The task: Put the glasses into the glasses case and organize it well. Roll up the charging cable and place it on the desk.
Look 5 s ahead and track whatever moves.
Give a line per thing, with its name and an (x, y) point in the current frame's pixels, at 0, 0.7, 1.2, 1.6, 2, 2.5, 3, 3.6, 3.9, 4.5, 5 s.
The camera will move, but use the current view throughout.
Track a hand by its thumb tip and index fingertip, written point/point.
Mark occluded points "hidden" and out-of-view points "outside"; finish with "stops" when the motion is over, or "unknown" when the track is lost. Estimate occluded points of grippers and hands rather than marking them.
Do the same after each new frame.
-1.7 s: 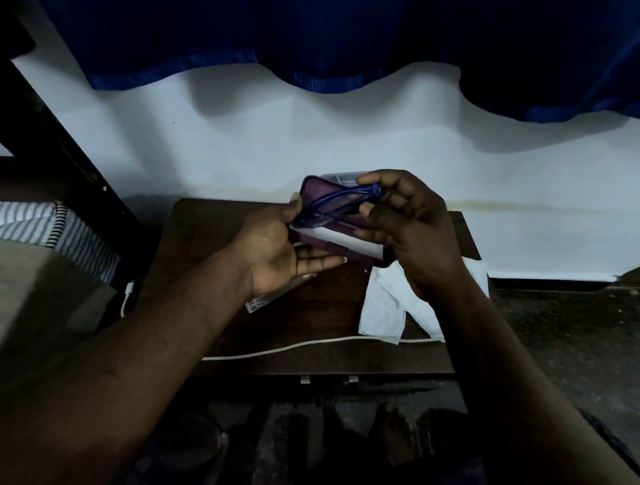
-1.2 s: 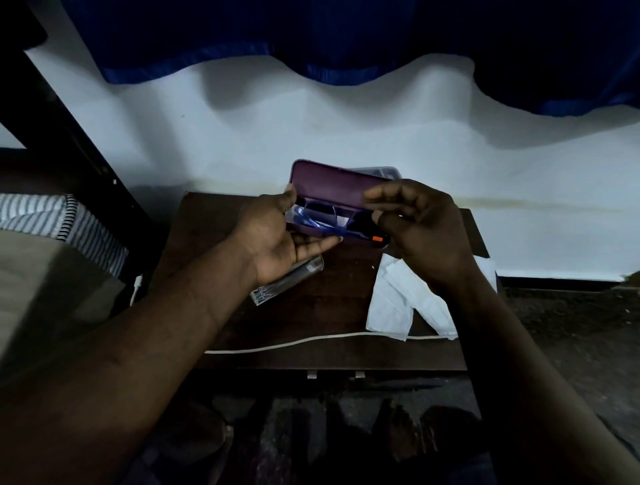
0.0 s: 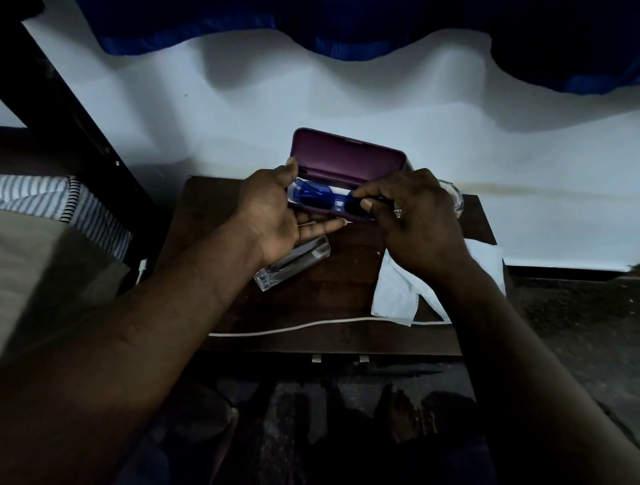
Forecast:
purple glasses case: (347, 177) (339, 179) (342, 193) (344, 178) (341, 171) (311, 168) (281, 199) (292, 193) (291, 193) (292, 200) (292, 200)
white charging cable: (330, 321) (330, 321) (330, 321) (330, 321) (330, 321) (330, 321) (330, 321) (330, 321) (330, 321) (330, 321) (365, 319)
left hand: (298, 165)/(313, 180) (266, 135)/(319, 172) (324, 183)/(319, 176) (327, 175)/(319, 185) (319, 172)/(307, 170) (293, 195)/(282, 157) (270, 217)/(263, 195) (278, 208)/(260, 177) (276, 214)/(249, 169) (334, 213)/(344, 184) (364, 338)/(358, 315)
right hand: (373, 200)/(364, 191) (420, 155)/(378, 164) (377, 184)/(380, 180) (382, 177)/(391, 178) (378, 177)/(385, 172) (362, 179)/(365, 177) (334, 205)/(338, 201) (319, 226)/(325, 216) (320, 225)/(326, 215) (356, 251)/(356, 245) (427, 312)/(419, 304)

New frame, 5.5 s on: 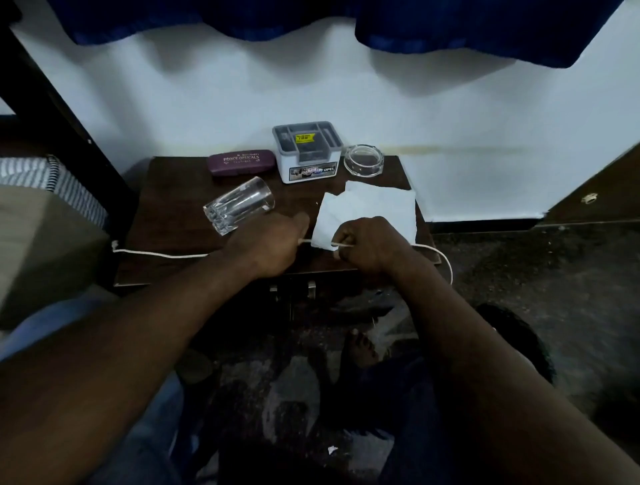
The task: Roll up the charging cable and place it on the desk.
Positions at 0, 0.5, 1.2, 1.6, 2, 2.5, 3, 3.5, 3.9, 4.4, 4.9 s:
white charging cable: (308, 241) (284, 231) (254, 174) (237, 147) (219, 143) (295, 190) (310, 197) (315, 199) (292, 184) (276, 163) (308, 169)
left hand: (294, 241)/(297, 236) (256, 254)/(260, 235) (241, 182)/(248, 172) (218, 144)/(223, 142) (202, 155)/(207, 150) (289, 206)/(289, 213) (302, 205)/(292, 218) (302, 215)/(303, 222) (288, 173)/(288, 171) (274, 143)/(278, 143) (288, 196)/(306, 191)
right hand: (336, 255)/(335, 246) (323, 242)/(324, 248) (304, 174)/(296, 187) (274, 163)/(263, 180) (265, 157)/(253, 154) (307, 138)/(312, 117) (337, 135)/(342, 125) (344, 130)/(346, 119) (301, 167)/(295, 165) (281, 152)/(270, 172) (325, 126)/(317, 118)

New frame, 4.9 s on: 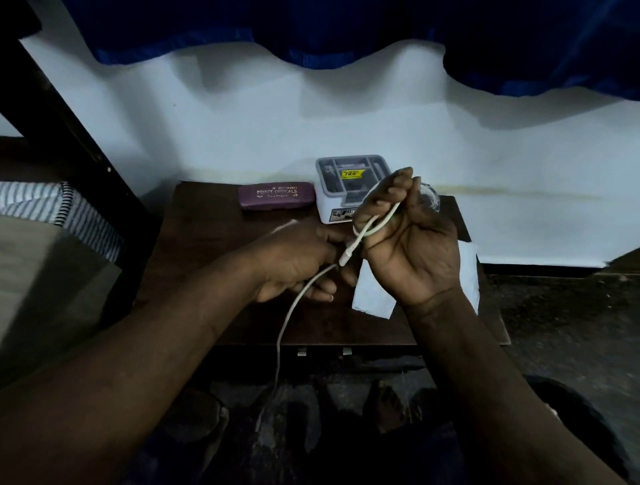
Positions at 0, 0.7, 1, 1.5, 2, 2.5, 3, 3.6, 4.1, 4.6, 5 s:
white charging cable: (367, 230) (359, 236) (340, 242) (346, 223) (384, 217) (348, 238) (342, 243) (350, 230) (349, 213) (326, 205) (303, 188)
left hand: (338, 262)/(363, 260) (349, 252)/(349, 245) (338, 223)/(333, 215) (325, 233)/(347, 235) (363, 259)/(357, 274) (347, 224)/(340, 217) (333, 202)/(340, 213) (342, 207)/(349, 206) (334, 189)/(342, 210) (307, 177)/(320, 194) (278, 167)/(295, 180)
right hand: (398, 183)/(392, 176) (354, 208)/(339, 225) (350, 194)/(321, 250) (381, 178)/(369, 194) (424, 177)/(411, 174) (354, 196)/(331, 239) (357, 192)/(352, 234) (374, 185)/(370, 216) (373, 193)/(362, 199) (339, 201)/(329, 216) (295, 257)/(302, 248)

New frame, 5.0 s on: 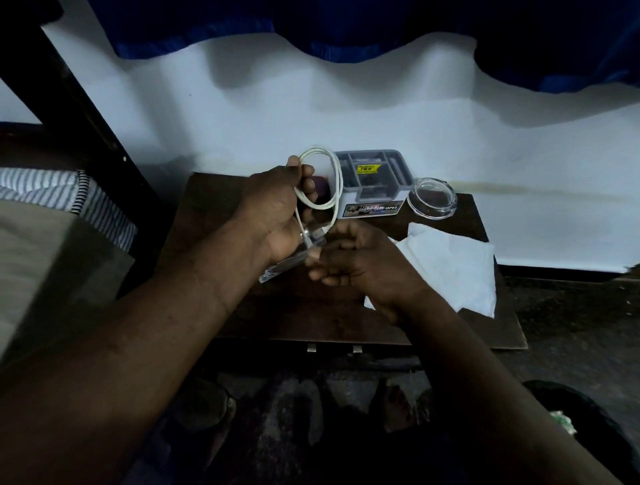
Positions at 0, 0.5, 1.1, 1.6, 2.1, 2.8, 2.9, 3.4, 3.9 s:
white charging cable: (319, 182) (328, 175) (350, 192) (360, 202) (360, 206) (339, 217) (342, 215) (343, 211) (322, 195)
left hand: (295, 159)/(311, 173) (305, 161)/(320, 173) (334, 174)/(342, 192) (343, 182)/(351, 199) (351, 227)/(352, 206) (323, 229)/(336, 216) (319, 232)/(338, 216) (320, 226)/(347, 207) (313, 156)/(317, 179)
right hand: (309, 252)/(316, 243) (315, 246)/(320, 232) (374, 187)/(383, 180) (363, 207)/(361, 199) (363, 215)/(365, 212) (382, 228)/(356, 219) (376, 225)/(361, 207) (365, 215)/(356, 210) (367, 212)/(362, 212)

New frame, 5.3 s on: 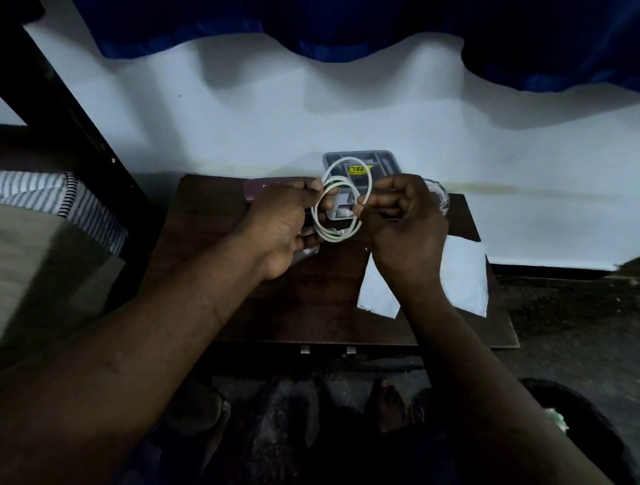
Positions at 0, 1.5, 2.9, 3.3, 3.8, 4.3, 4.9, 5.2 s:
white charging cable: (337, 206) (319, 182) (330, 236) (326, 235) (322, 224) (301, 239) (255, 229) (244, 222)
left hand: (321, 188)/(334, 191) (297, 172)/(314, 162) (319, 214)/(333, 214) (323, 209)/(338, 216) (314, 199)/(324, 196) (314, 209)/(309, 216) (243, 203)/(248, 205) (229, 210)/(237, 197)
right hand: (358, 207)/(378, 187) (359, 212)/(352, 201) (346, 213)/(364, 213) (355, 212)/(351, 207) (347, 213)/(360, 204) (312, 218)/(311, 207) (270, 218)/(269, 211) (257, 212)/(263, 204)

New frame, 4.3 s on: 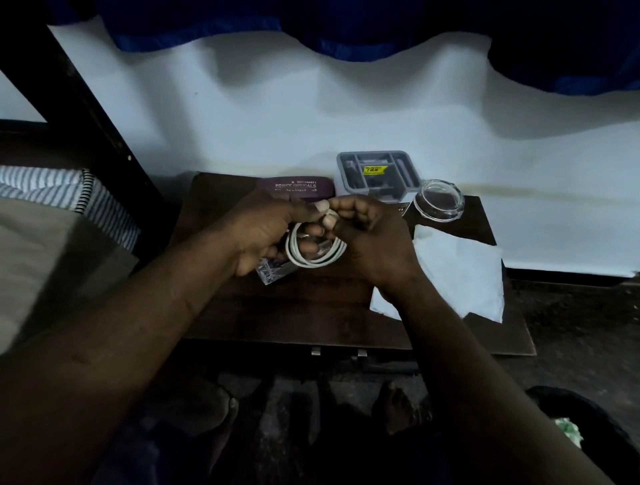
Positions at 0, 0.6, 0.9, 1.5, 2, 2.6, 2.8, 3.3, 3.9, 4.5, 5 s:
white charging cable: (316, 240) (269, 229) (258, 222) (253, 215) (218, 183) (233, 194) (232, 179) (248, 195) (245, 195) (246, 186) (245, 188)
left hand: (331, 209)/(324, 216) (258, 203)/(263, 205) (244, 209)/(251, 197) (235, 198)/(251, 190) (218, 194)/(220, 163) (231, 200)/(239, 182) (233, 189)/(235, 174) (250, 208)/(252, 184) (241, 176)/(242, 169) (239, 145)/(254, 155) (242, 152)/(235, 170)
right hand: (327, 219)/(326, 207) (284, 218)/(284, 211) (271, 211)/(278, 203) (272, 201)/(277, 192) (278, 193)/(284, 184) (286, 193)/(290, 189) (269, 201)/(273, 183) (272, 188)/(265, 170) (262, 185)/(269, 163) (266, 196)/(253, 187) (261, 177)/(261, 175)

